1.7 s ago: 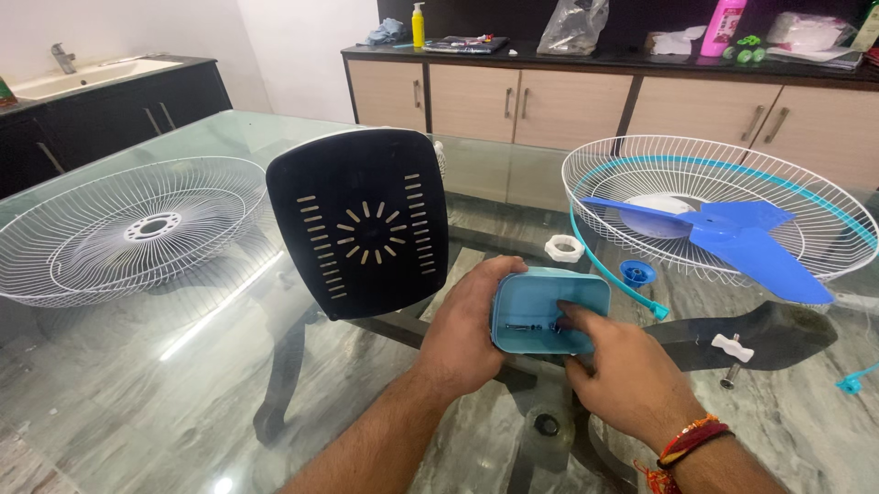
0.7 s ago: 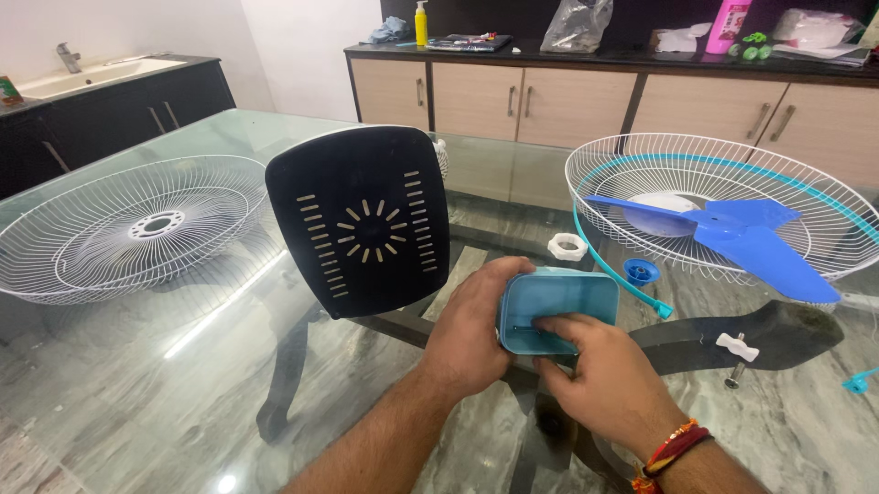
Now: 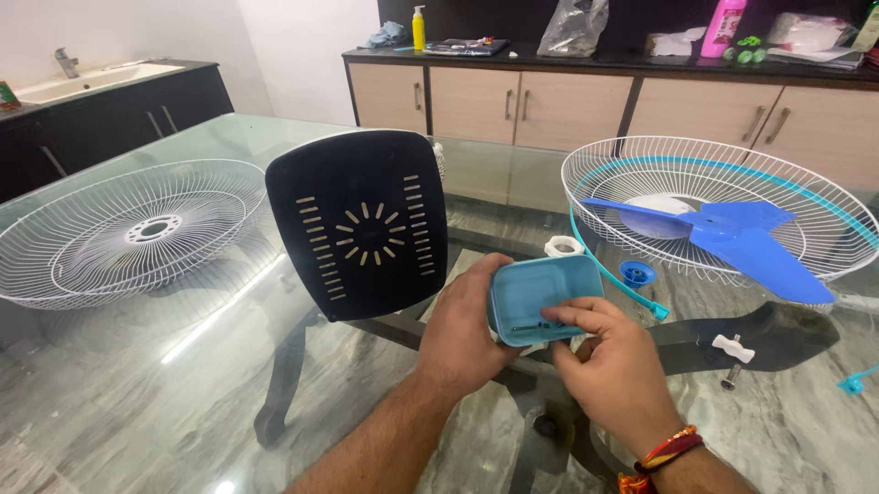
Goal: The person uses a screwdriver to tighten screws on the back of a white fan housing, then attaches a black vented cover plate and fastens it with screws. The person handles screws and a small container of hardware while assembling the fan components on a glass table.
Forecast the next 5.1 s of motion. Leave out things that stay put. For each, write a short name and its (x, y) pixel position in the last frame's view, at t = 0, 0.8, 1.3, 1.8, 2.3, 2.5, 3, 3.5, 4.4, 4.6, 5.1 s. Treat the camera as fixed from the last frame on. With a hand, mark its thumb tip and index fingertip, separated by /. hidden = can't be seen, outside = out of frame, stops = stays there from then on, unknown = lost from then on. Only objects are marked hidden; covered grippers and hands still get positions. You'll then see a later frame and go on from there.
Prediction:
teal plastic container: (545, 299) (555, 298) (576, 265) stops
white fan housing with black vented plate: (360, 226) (360, 226) (360, 226) (360, 226) (360, 226) (366, 229) (381, 224) (430, 237) (396, 183) (381, 172) (397, 175)
small metal screw: (547, 324) (572, 307) (579, 296) (574, 311) (527, 317) (509, 319) (464, 324) (462, 300) hidden hidden hidden
left hand: (534, 346)/(506, 263) (543, 345)/(514, 265) (574, 312)/(519, 244) (470, 316)/(470, 265) (339, 282)/(338, 275) (349, 275)/(275, 260) (340, 280)/(332, 267) (385, 274)/(377, 263) (363, 249)/(373, 248) (349, 244)/(370, 247) (395, 261)/(380, 249)
right hand: (555, 346)/(541, 316) (576, 317)/(574, 304) (580, 305)/(582, 292) (577, 324)/(575, 309) (488, 340)/(490, 332) (466, 324)/(465, 316) (468, 326)/(466, 319) (466, 304)/(462, 297) (455, 316)/(451, 307) (447, 327)/(449, 313) (447, 333)/(448, 308)

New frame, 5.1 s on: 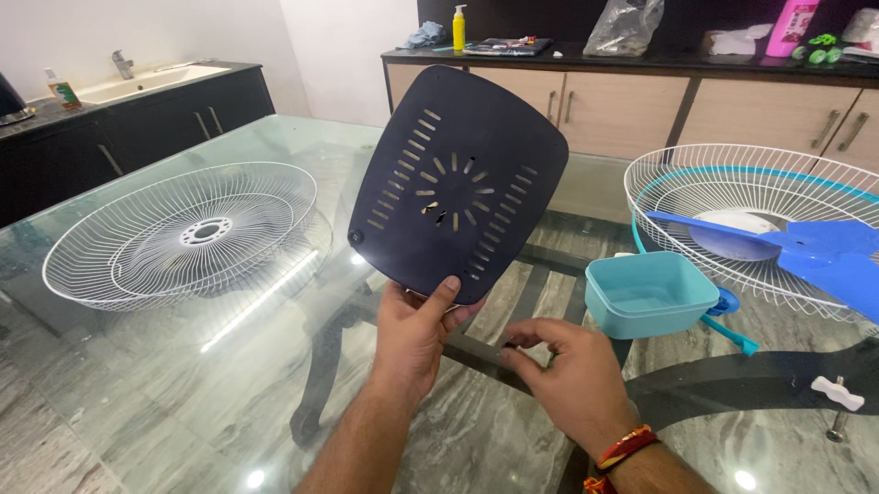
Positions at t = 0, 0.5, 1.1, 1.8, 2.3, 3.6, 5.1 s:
white fan housing with black vented plate: (459, 187) (501, 198) (485, 194) (471, 195) (464, 194) (472, 197) (471, 200)
small black rubber foot: (510, 344) (506, 316) (511, 308) (505, 311) (503, 308) hidden hidden
left hand: (451, 277)/(433, 262) (492, 301)/(475, 275) (498, 312)/(485, 280) (492, 307)/(487, 283) (486, 302)/(482, 281) (492, 308)/(476, 279) (493, 314)/(485, 289)
right hand: (504, 356)/(504, 329) (512, 331)/(517, 304) (510, 329)/(511, 297) (517, 326)/(517, 298) (513, 326)/(506, 308) (509, 326)/(506, 314) (511, 318)/(515, 311)

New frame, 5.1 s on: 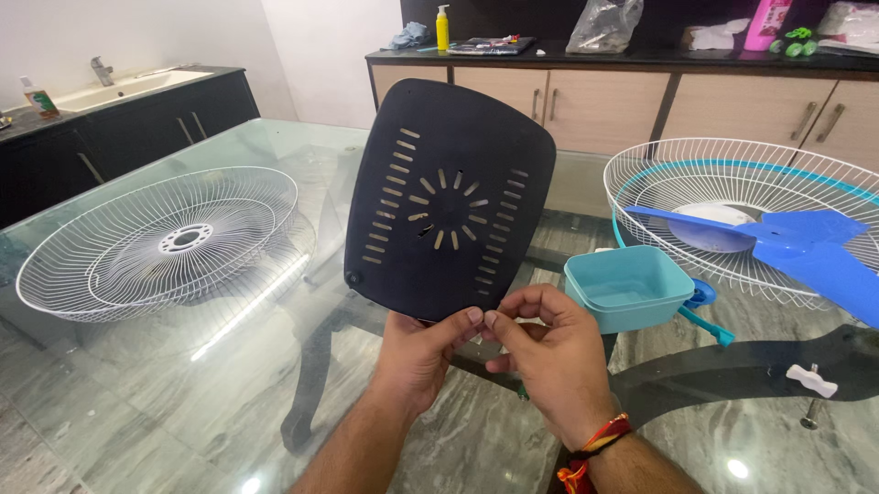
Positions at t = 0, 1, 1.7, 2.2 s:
white fan housing with black vented plate: (450, 199) (394, 197) stops
green-handled screwdriver: (523, 391) (522, 354) (487, 317) (485, 317)
small metal screw: (483, 320) hidden (449, 290) (450, 290)
left hand: (476, 312)/(468, 288) (443, 293)/(422, 264) stops
right hand: (494, 316)/(498, 309) (513, 371)/(521, 348) (495, 336)/(487, 304) (491, 335)/(485, 303)

